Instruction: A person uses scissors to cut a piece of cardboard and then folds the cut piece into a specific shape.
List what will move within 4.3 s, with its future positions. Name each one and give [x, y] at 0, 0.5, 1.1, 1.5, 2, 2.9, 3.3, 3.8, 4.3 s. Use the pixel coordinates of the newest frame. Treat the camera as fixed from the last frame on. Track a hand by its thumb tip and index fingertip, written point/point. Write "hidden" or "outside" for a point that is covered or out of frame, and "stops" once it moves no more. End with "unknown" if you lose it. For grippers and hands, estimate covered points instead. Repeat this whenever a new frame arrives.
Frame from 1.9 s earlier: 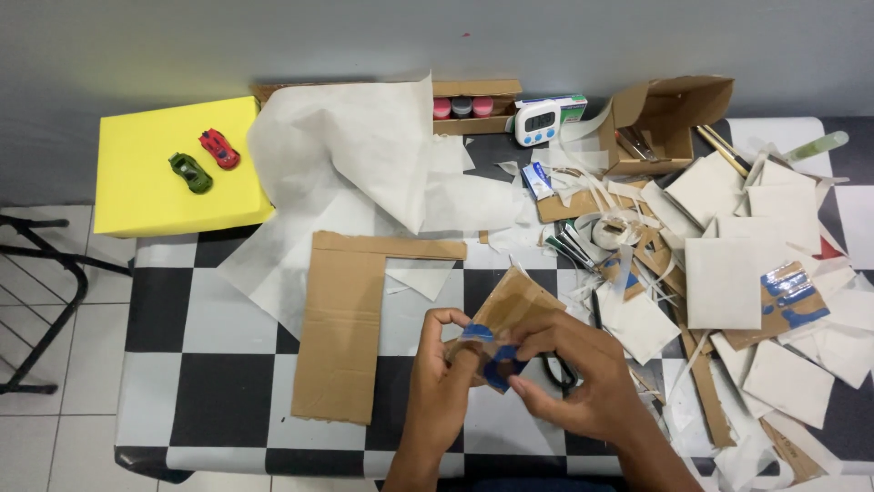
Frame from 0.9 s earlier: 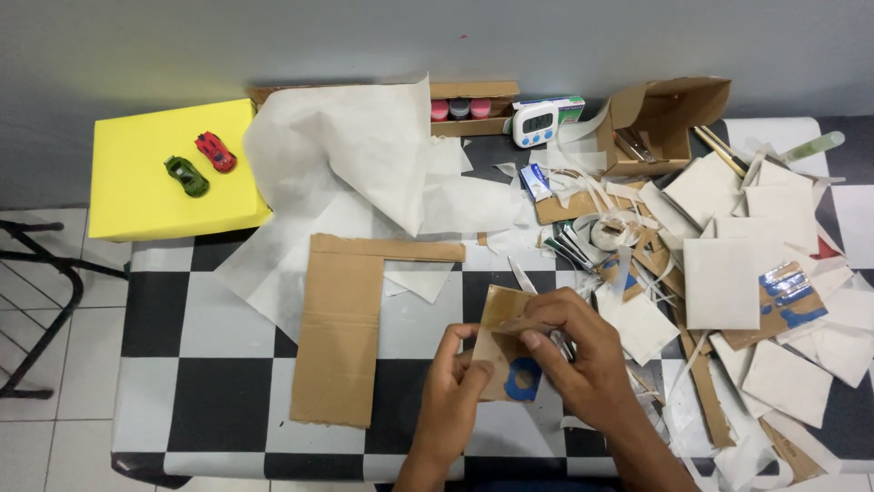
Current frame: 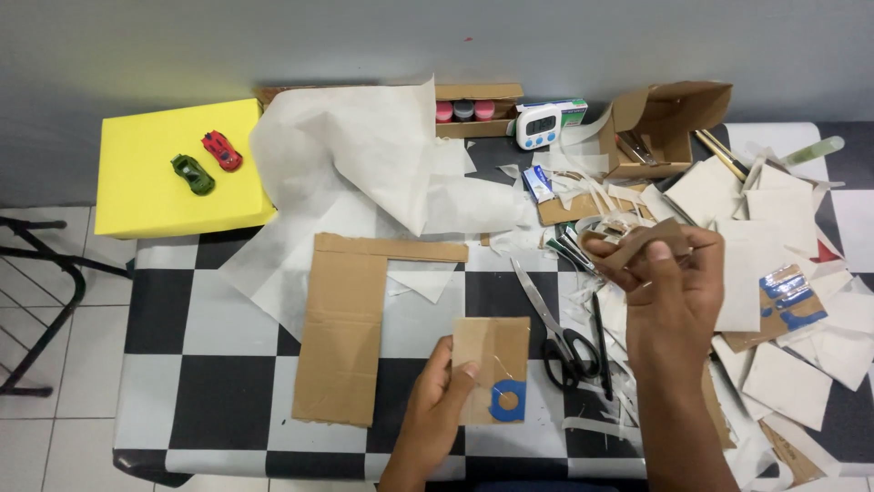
small rectangular cardboard piece: [492, 369] [470, 334] [493, 355] [517, 383] [550, 371] [549, 372] [549, 372] [526, 390] [525, 428]
cardboard tape strip with blue print: [635, 249] [526, 267] [564, 273] stops
cardboard tape strip with blue ring: [509, 392] [499, 352] [525, 378] hidden hidden hidden hidden hidden hidden
left hand: [473, 363]/[485, 342] [456, 340]/[453, 304] [476, 359]/[476, 320] [481, 369]/[489, 354] [515, 396]/[516, 388] [515, 404]/[514, 401] [513, 403]/[510, 399] [502, 393]/[506, 387] [504, 393]/[508, 389]
right hand: [652, 245]/[654, 238] [524, 331]/[516, 295] [547, 342]/[547, 309] [553, 363]/[530, 343] [549, 390]/[548, 380] [545, 408]/[535, 396] [543, 409]/[526, 395] [531, 403]/[520, 390] [546, 397]/[520, 392]

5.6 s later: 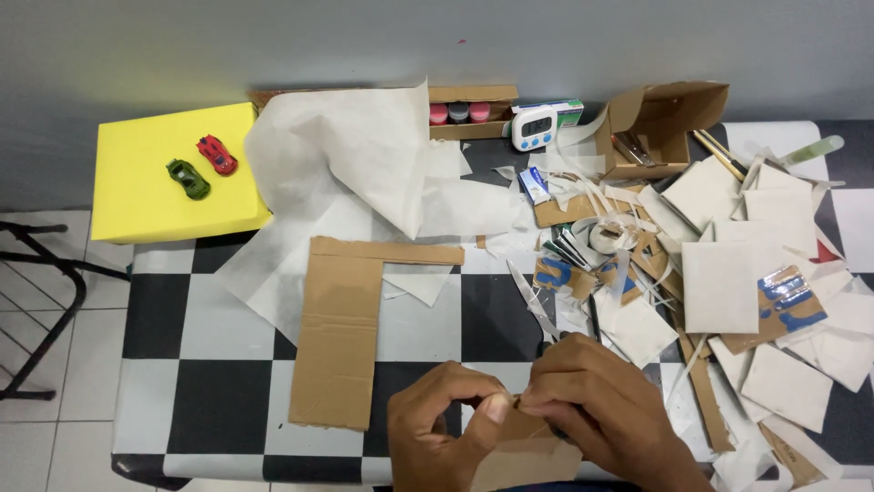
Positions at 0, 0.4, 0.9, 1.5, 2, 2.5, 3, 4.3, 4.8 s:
small rectangular cardboard piece: [524, 444] [516, 442] [518, 446] [516, 452] [515, 454] [513, 457] [518, 442] [505, 309] [487, 300]
left hand: [501, 394]/[506, 397] [491, 393]/[493, 394] [495, 395]/[499, 401] [491, 396]/[496, 401] [488, 400]/[495, 408] [491, 400]/[497, 408] [494, 397]/[503, 402] [498, 392]/[501, 381] [496, 383]/[500, 373]
right hand: [534, 404]/[524, 395] [528, 405]/[510, 398] [531, 411]/[524, 407] [527, 412]/[514, 406] [530, 425]/[511, 402] [536, 422]/[518, 412] [529, 409]/[527, 392] [513, 387]/[510, 371] [510, 376]/[510, 369]

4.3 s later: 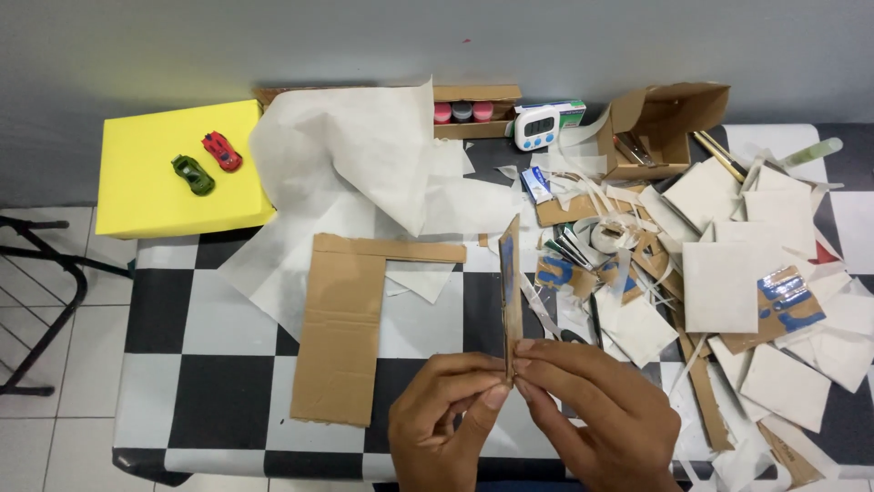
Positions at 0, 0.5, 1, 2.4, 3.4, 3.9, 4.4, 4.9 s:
small rectangular cardboard piece: [511, 303] [494, 295] [508, 307] [520, 317] [517, 305] [501, 328] stops
cardboard tape strip with blue ring: hidden hidden hidden [530, 280] [507, 290] [480, 308] [489, 319] [488, 332]
left hand: [503, 385]/[506, 375] [502, 377]/[505, 366] [500, 379]/[501, 372] [476, 368]/[484, 375] [493, 377]/[487, 381] [502, 369]/[492, 388] [507, 378]/[509, 392] [512, 388]/[523, 389]
right hand: [518, 380]/[516, 365] [515, 370]/[516, 362] [510, 372]/[515, 369] [535, 342]/[541, 355] [527, 362]/[505, 352] [509, 368]/[495, 350] [515, 366]/[499, 343] [516, 363]/[510, 352]

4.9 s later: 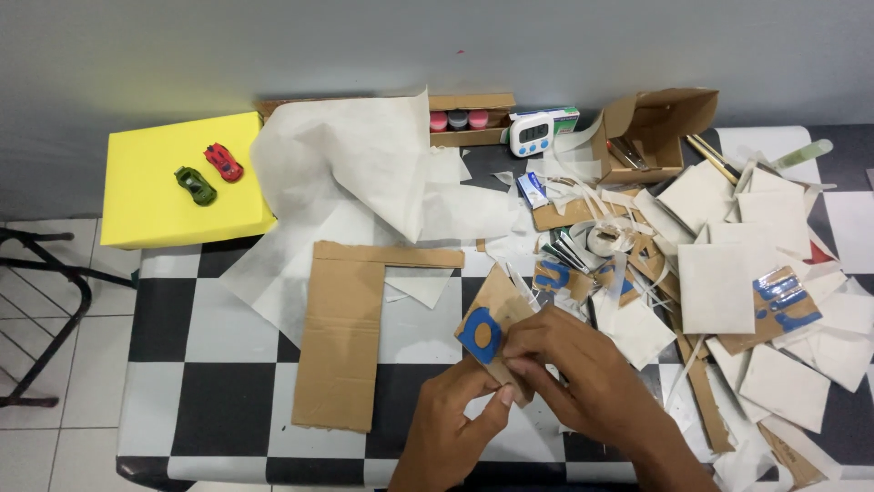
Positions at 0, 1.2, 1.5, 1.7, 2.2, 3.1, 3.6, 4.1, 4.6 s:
small rectangular cardboard piece: [503, 331] [507, 341] [516, 345] [511, 350] [523, 351] [506, 347] [505, 353] [510, 362] [501, 362]
cardboard tape strip with blue ring: [483, 335] [487, 358] [489, 363] [488, 362] [495, 362] [499, 394] [523, 393] [559, 392] [556, 413]
left hand: [508, 390]/[519, 391] [523, 403]/[516, 392] [498, 384]/[487, 417] [494, 384]/[476, 421] [499, 390]/[493, 421] [495, 411]/[507, 402] [514, 403]/[518, 356] [512, 411]/[515, 383] [504, 399]/[501, 365]
right hand: [510, 364]/[504, 354] [498, 374]/[507, 369] [504, 386]/[509, 381] [500, 373]/[510, 377] [493, 378]/[502, 370] [508, 404]/[504, 380] [517, 404]/[534, 390] [538, 380]/[548, 374] [532, 388]/[545, 368]

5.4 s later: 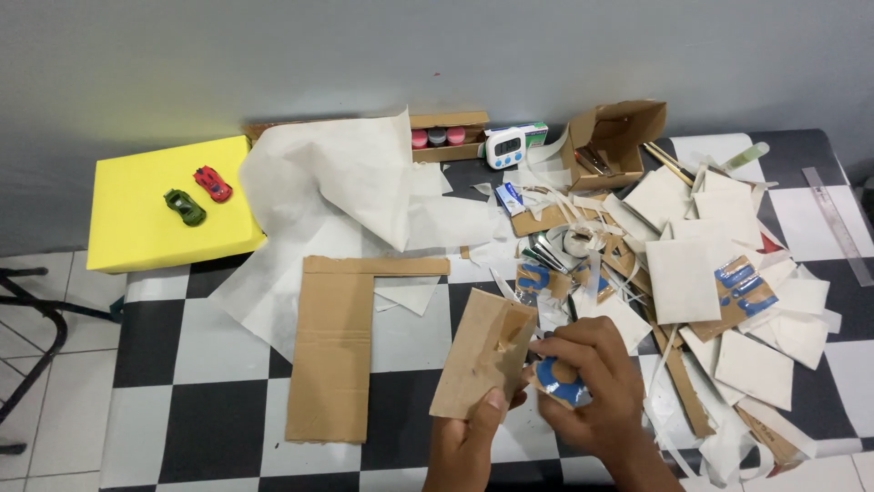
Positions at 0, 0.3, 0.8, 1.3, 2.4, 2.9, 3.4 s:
small rectangular cardboard piece: [483, 358] [490, 363] [493, 360] [464, 332] [471, 320] [479, 330] [476, 338]
cardboard tape strip with blue ring: [560, 376] [544, 377] [558, 315] [617, 331] [609, 318] stops
left hand: [497, 389]/[496, 356] [500, 399]/[488, 379] [496, 392]/[487, 352] [458, 353]/[458, 334] [460, 356]/[468, 310] [479, 373]/[483, 332] [492, 367]/[484, 320]
right hand: [542, 379]/[538, 342] [506, 360]/[520, 338] [564, 299]/[560, 300] [624, 358]/[613, 287] [645, 307]/[659, 269] [493, 339]/[514, 290] [511, 355]/[522, 308]

